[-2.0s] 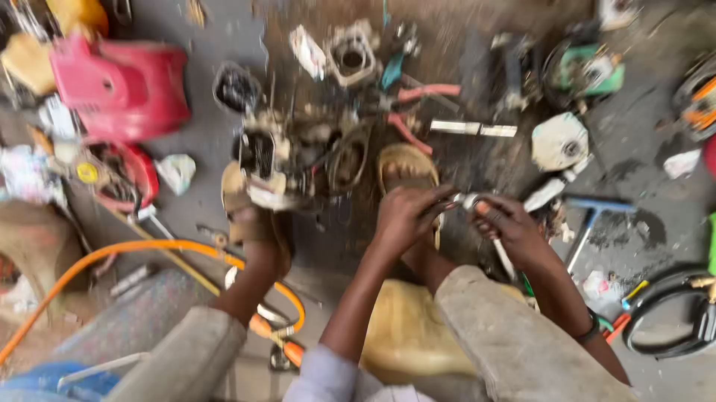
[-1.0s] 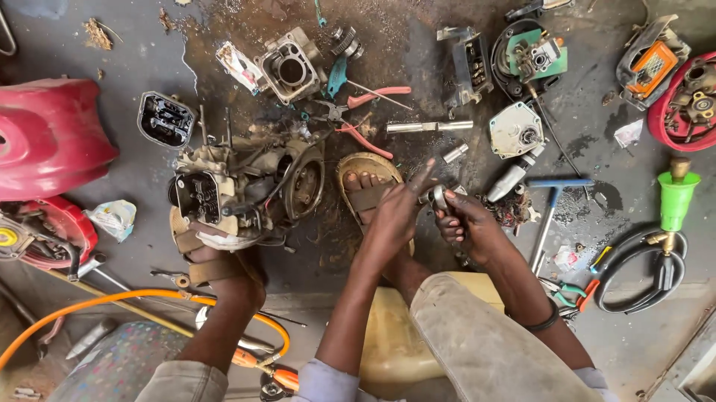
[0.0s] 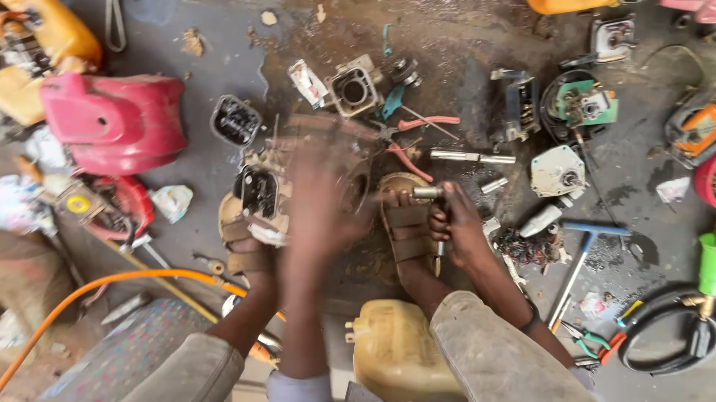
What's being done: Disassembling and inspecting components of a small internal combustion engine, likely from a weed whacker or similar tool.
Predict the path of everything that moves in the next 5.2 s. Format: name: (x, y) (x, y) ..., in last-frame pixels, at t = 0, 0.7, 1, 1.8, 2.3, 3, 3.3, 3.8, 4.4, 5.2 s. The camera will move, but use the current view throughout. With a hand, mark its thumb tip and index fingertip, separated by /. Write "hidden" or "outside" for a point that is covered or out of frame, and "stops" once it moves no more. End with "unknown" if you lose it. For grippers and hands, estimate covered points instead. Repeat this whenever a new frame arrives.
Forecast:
small engine block: (293, 190) (330, 218) (325, 222) (312, 218) (313, 216) (314, 220) (313, 217) (322, 212) (318, 215) (310, 218)
chrome ratchet wrench with socket: (440, 223) (377, 193) (376, 194) (382, 208) (380, 202) (370, 215) (375, 212) (374, 209) (377, 212) (371, 194)
left hand: (381, 198)/(357, 135) (313, 205)/(266, 196) (314, 218)/(265, 202) (299, 210)/(269, 204) stops
right hand: (452, 186)/(440, 193) (366, 193)/(376, 179) (363, 194)/(376, 179) (384, 191)/(366, 180) (380, 186)/(360, 178) (375, 196)/(362, 180) (376, 193)/(361, 175) (378, 192)/(354, 175) (382, 181)/(355, 178) (360, 192)/(366, 176)

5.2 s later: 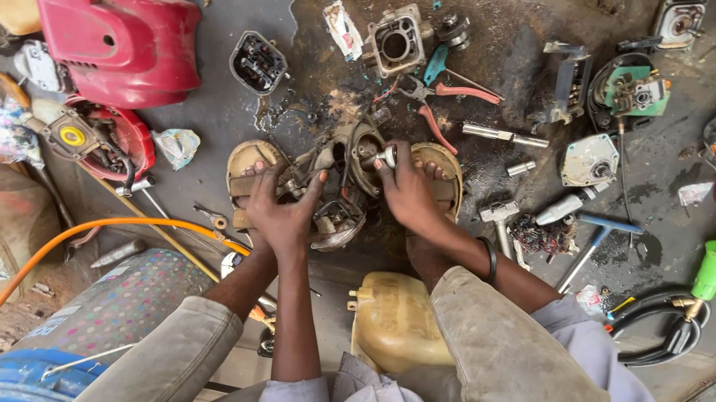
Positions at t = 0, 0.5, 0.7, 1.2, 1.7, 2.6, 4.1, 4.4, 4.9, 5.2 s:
small engine block: (332, 184) (332, 184) (332, 188) (332, 184) (334, 183) (329, 184) (331, 204) (325, 204) (325, 204) (335, 206)
chrome ratchet wrench with socket: (390, 163) (391, 161) (390, 165) (389, 160) (404, 180) (551, 267) (561, 256) (427, 226) (427, 228) (411, 247)
green-handled screwdriver: (531, 279) (531, 279) (531, 279) (531, 279) (531, 279) (531, 279) (541, 281) (411, 243) (407, 247) (393, 266)
left hand: (318, 175)/(285, 164) (320, 175)/(287, 162) (319, 176)/(285, 162) (318, 177)/(286, 163) (319, 176)/(286, 163) (291, 186)/(268, 174) (312, 192)/(279, 183) (311, 193)/(278, 183) (299, 206)/(253, 198) (400, 273)/(397, 263)
right hand: (380, 161)/(387, 143) (376, 153)/(386, 146) (372, 169)/(389, 153) (420, 164)/(391, 138) (398, 182)/(396, 153) (559, 255)/(546, 262) (535, 299)/(546, 274) (421, 267)/(422, 236) (408, 269)/(416, 249) (402, 275)/(407, 267)

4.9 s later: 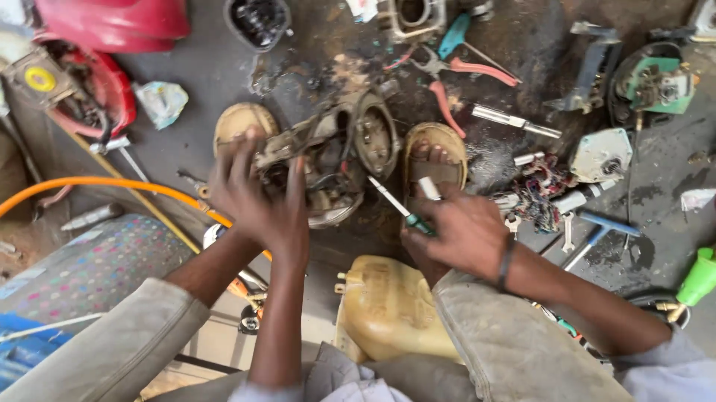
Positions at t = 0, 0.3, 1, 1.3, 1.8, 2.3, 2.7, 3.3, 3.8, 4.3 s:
small engine block: (330, 156) (339, 160) (339, 160) (339, 160) (339, 160) (339, 160) (339, 160) (328, 178) (323, 170) (310, 171)
chrome ratchet wrench with socket: (432, 193) (412, 213) (389, 135) (401, 160) (384, 134) (393, 135) (390, 140) (384, 147) (387, 139) (381, 128)
green-handled screwdriver: (406, 214) (390, 233) (374, 239) (373, 239) (371, 239) stops
left hand: (296, 158)/(245, 143) (400, 239)/(395, 229) (394, 251)/(404, 259) (392, 250)/(402, 256) (387, 249)/(402, 251) (394, 245)/(398, 247) (398, 244)/(393, 243) (285, 167)/(237, 157) (292, 156)/(250, 150) (279, 148)/(242, 147)
right hand: (410, 236)/(417, 216) (402, 242)/(406, 234) (376, 120)/(389, 131) (366, 112)/(379, 129) (357, 128)/(374, 123) (379, 135)/(397, 103) (365, 134)/(382, 101) (382, 155)/(389, 123) (375, 144)/(393, 118) (375, 132)/(387, 103)

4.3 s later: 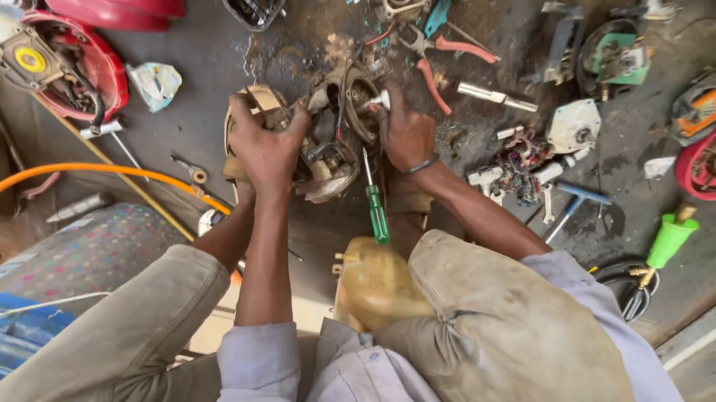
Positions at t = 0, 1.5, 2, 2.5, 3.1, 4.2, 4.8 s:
small engine block: (324, 132) (306, 147) (306, 147) (298, 146) (308, 146) stops
chrome ratchet wrench with socket: (385, 103) (387, 143) (382, 120) (372, 116) (375, 126) (375, 128) (380, 120)
left hand: (299, 106)/(265, 104) (287, 119)/(244, 114) (285, 123)/(241, 111) (280, 122)/(231, 107) (283, 121)/(241, 117) (287, 112)/(248, 100) (291, 110)/(251, 100)
right hand: (379, 107)/(391, 79) (375, 148)/(384, 101) (388, 140)/(389, 114) (364, 103)/(374, 108) (378, 124)/(376, 119) (360, 126)/(373, 94) (363, 109)/(379, 103)

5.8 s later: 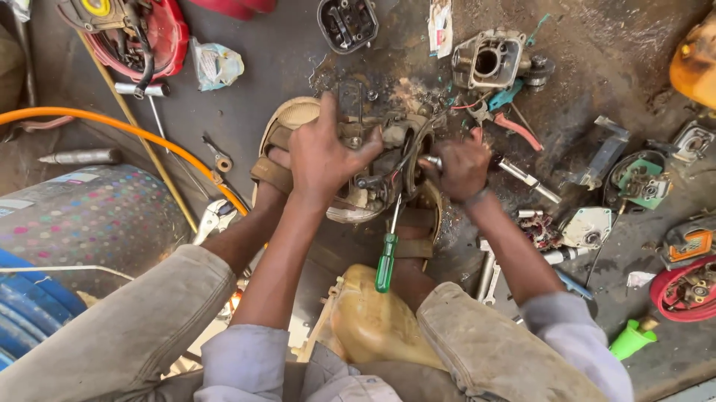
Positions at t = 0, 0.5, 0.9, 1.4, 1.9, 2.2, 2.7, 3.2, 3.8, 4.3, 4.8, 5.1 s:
chrome ratchet wrench with socket: (439, 163) (440, 197) (442, 161) (447, 186) (461, 125) (446, 172) (441, 175) (444, 180) (440, 174) (446, 175) (454, 185) (463, 137)
left hand: (378, 130)/(341, 106) (377, 133)/(337, 104) (376, 133)/(337, 101) (374, 130)/(335, 100) (374, 133)/(334, 98) (374, 136)/(335, 102) (377, 137)/(336, 98) (377, 138)/(341, 104) (381, 133)/(348, 102) (385, 133)/(353, 97) (385, 137)/(351, 96) (380, 132)/(347, 99)
right hand: (420, 170)/(439, 157) (427, 188)/(429, 165) (446, 150)/(450, 149) (427, 175)/(428, 167) (445, 171)/(453, 155) (427, 183)/(434, 178) (449, 185)/(442, 165) (428, 187)/(427, 154) (427, 192)/(429, 181) (435, 180)/(436, 167) (429, 181)/(439, 174) (441, 162)/(455, 155)

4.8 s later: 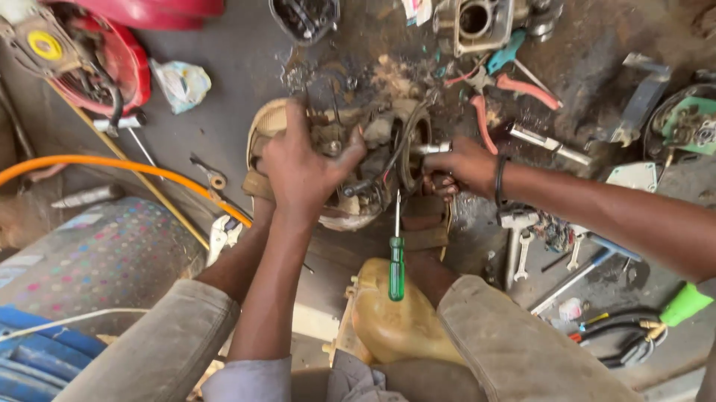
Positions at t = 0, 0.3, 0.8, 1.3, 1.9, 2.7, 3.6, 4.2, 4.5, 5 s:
chrome ratchet wrench with socket: (447, 162) (448, 107) (456, 107) (476, 101) (428, 153) (443, 181) (441, 152) (434, 156) (431, 153) hidden
left hand: (354, 132)/(304, 96) (347, 127)/(301, 99) (352, 128)/(307, 103) (349, 129)/(309, 104) (345, 129)/(306, 107) (348, 129)/(309, 109) (345, 130)/(309, 113) (341, 130)/(305, 110) (339, 132)/(305, 113) (336, 127)/(302, 110)
right hand: (420, 163)/(429, 153) (429, 140)/(443, 129) (433, 142)/(436, 134) (445, 137)/(438, 124) (423, 144)/(419, 162) (412, 157)/(424, 138) (417, 154)/(422, 143) (414, 158)/(418, 147) (420, 144)/(428, 140) (485, 190)/(492, 177)

